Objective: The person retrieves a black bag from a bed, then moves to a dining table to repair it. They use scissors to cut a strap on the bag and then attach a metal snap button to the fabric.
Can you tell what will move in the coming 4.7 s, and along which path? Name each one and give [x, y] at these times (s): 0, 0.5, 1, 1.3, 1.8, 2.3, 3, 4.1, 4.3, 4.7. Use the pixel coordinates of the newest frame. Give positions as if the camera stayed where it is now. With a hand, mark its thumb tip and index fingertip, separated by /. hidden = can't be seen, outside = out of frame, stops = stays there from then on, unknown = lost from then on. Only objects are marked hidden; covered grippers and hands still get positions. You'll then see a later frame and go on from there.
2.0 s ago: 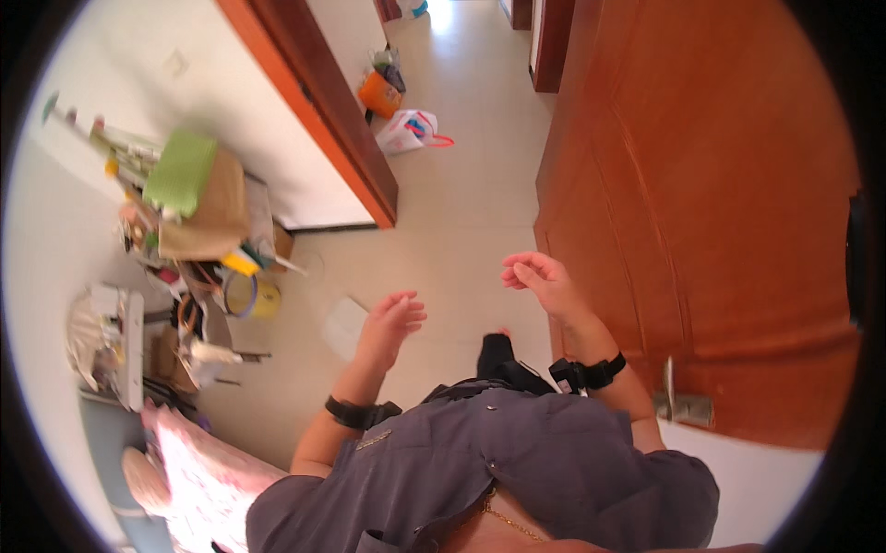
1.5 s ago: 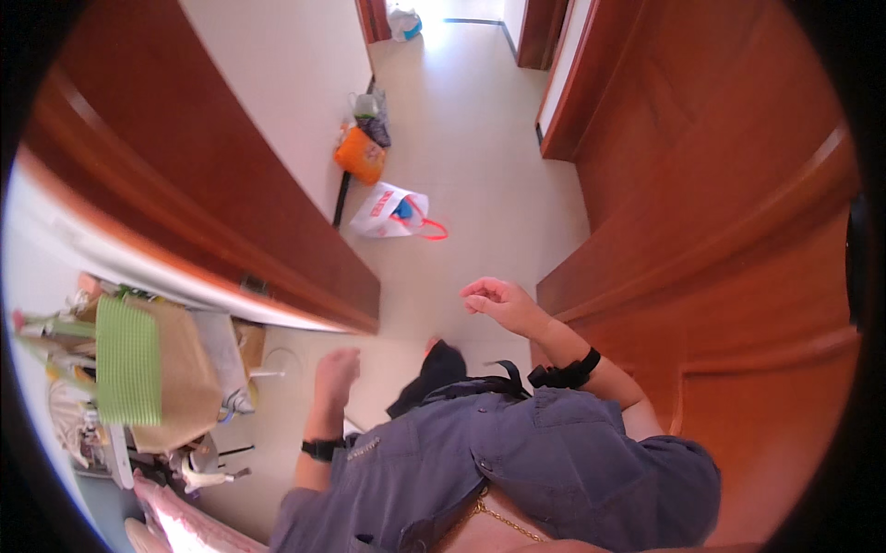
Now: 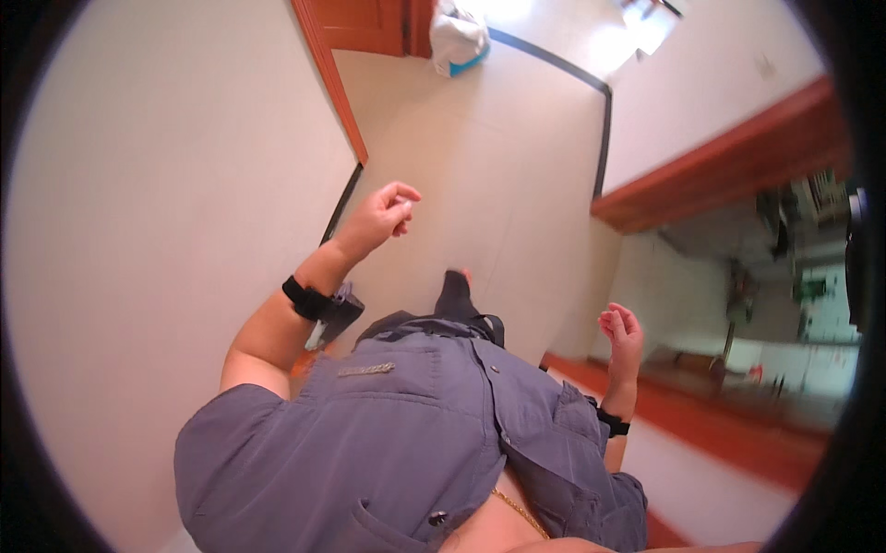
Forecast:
lower grey nightstand drawer: hidden hidden hidden hidden hidden hidden [223, 163] [248, 173] [238, 174] [225, 171]
left hand: [408, 202]/[417, 202] [375, 85]/[381, 85] outside [326, 19]/[335, 22] [254, 58]/[261, 58] [237, 86]/[241, 89] [233, 156]/[223, 170] stops
right hand: [616, 312]/[612, 305] [497, 39]/[492, 41] outside outside [273, 0]/[272, 6] [205, 58]/[208, 62] [243, 152]/[245, 152] [251, 183]/[253, 184] [236, 181]/[238, 184] [225, 169]/[228, 177]

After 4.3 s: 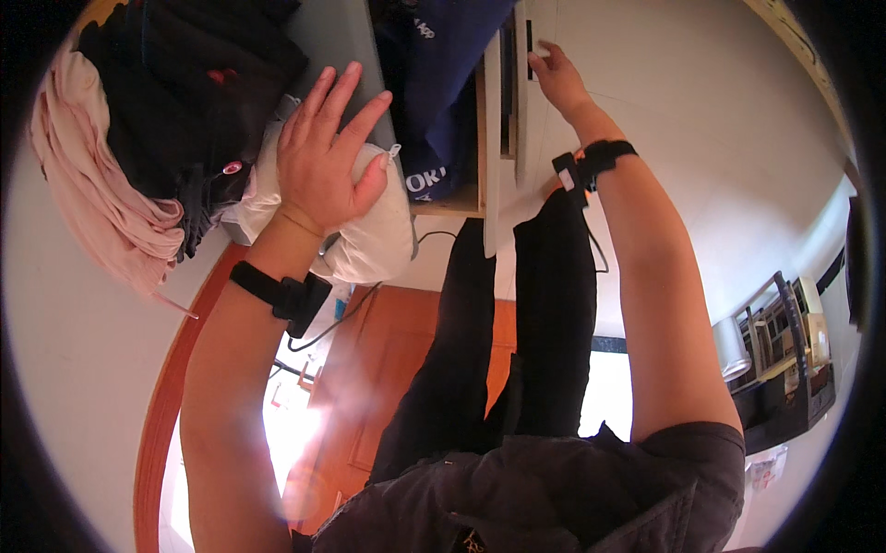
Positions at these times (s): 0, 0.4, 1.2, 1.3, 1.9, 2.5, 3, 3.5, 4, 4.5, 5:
upper grey nightstand drawer: [489, 131] [482, 109] [421, 98] [421, 98] hidden hidden hidden hidden hidden hidden hidden
lower grey nightstand drawer: [521, 76] [493, 75] [493, 75] [493, 75] [493, 75] [476, 66] hidden hidden hidden hidden hidden
small metal snap button: hidden hidden hidden hidden hidden [505, 92] hidden hidden hidden [218, 443] [229, 438]
right hand: [533, 54]/[540, 49] [492, 80]/[500, 55] [473, 156]/[472, 136] [469, 143]/[464, 128] [485, 122]/[488, 117] [511, 80]/[500, 83] [503, 117]/[490, 124] [491, 452]/[486, 438] [264, 484]/[268, 478] [199, 434]/[202, 432] [228, 439]/[228, 436]

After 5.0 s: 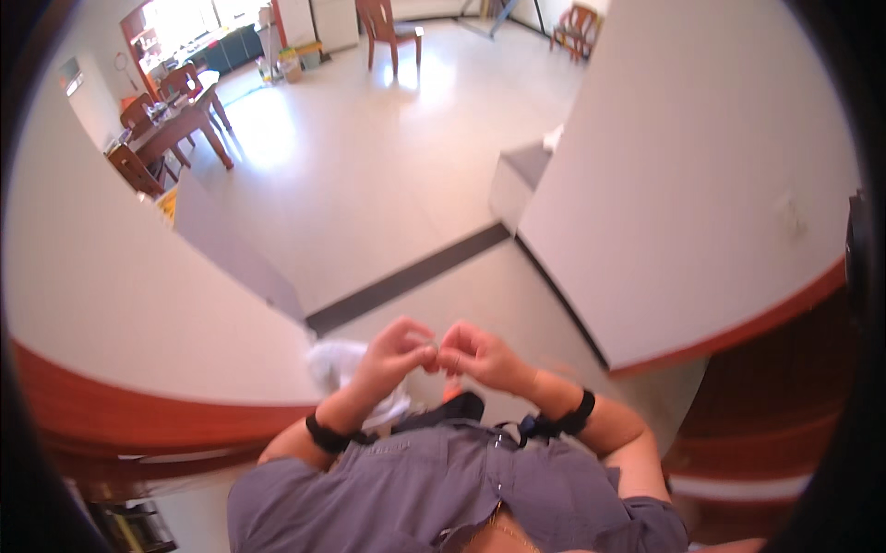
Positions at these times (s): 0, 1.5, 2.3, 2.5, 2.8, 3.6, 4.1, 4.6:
small metal snap button: [436, 351] [363, 23] [318, 15] [323, 7] [313, 5] outside outside outside
left hand: [432, 348]/[428, 340] [362, 23]/[366, 23] [317, 14]/[319, 15] [322, 7]/[324, 7] [313, 4]/[313, 5] outside outside outside
right hand: [441, 351]/[443, 352] [400, 20]/[401, 24] outside outside outside outside outside outside

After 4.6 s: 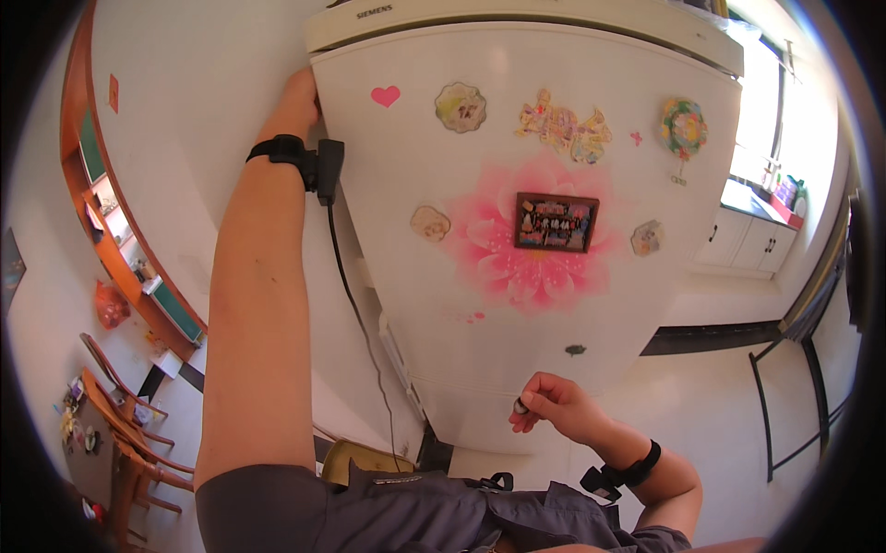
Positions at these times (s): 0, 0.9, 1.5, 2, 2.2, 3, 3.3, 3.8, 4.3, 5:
small metal snap button: [519, 406] [530, 373] [543, 367] [544, 365] [541, 366] [545, 363] [547, 366] [551, 373] [521, 373] [310, 203]
right hand: [526, 395]/[523, 406] [535, 365]/[532, 373] [549, 360]/[545, 367] stops

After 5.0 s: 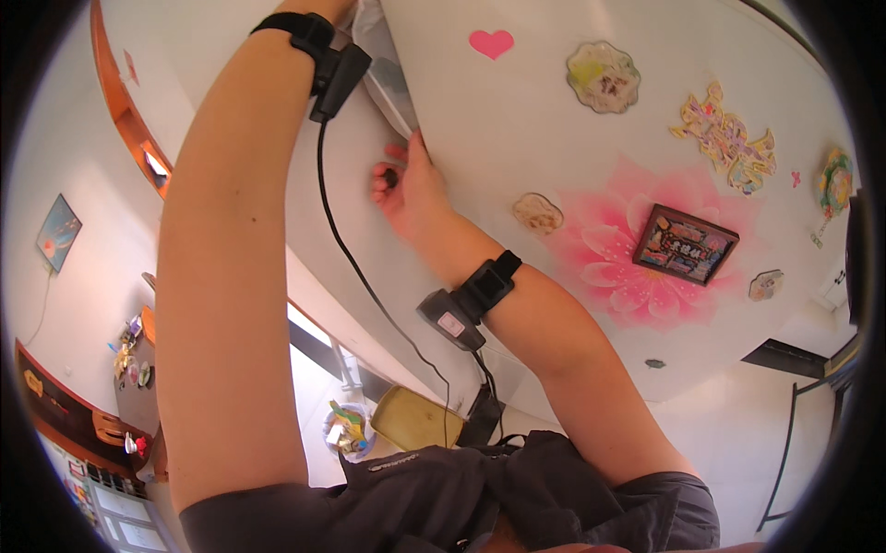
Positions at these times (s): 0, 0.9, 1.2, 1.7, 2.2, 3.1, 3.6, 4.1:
small metal snap button: [390, 177] [394, 189] [398, 206] hidden hidden hidden hidden hidden
black thread spool: hidden outside outside [335, 385] [263, 442] [292, 440] [323, 405] [427, 332]
sewing needle with black thread: hidden hidden hidden hidden [231, 471] [223, 479] [196, 474] [186, 422]
white fabric fridge cover pocket: [385, 69] [381, 89] [386, 87] [344, 210] stops
right hand: [415, 130]/[387, 157] [394, 163]/[390, 176] [405, 161]/[391, 187] [382, 371]/[343, 368] [282, 466]/[266, 434] [306, 452]/[293, 431] [332, 417]/[328, 400] [428, 350]/[427, 325]

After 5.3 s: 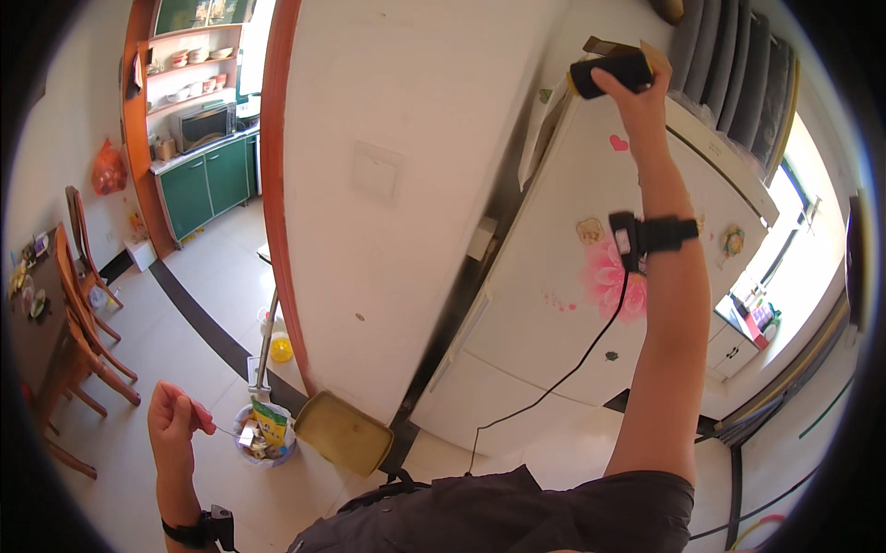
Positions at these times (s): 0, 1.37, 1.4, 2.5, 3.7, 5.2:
small metal snap button: hidden hidden hidden [610, 159] [161, 490] hidden
black thread spool: [611, 75] [668, 68] [668, 71] hidden hidden hidden
sewing needle with black thread: [210, 424] [233, 405] [233, 402] [205, 443] outside hidden
left hand: [179, 390]/[182, 401] [207, 377]/[210, 386] [209, 375]/[212, 384] [178, 421]/[183, 431] outside unknown
right hand: [598, 73]/[636, 64] [662, 46]/[686, 56] [661, 50]/[686, 60] [599, 144]/[609, 137] [169, 535]/[155, 529] unknown

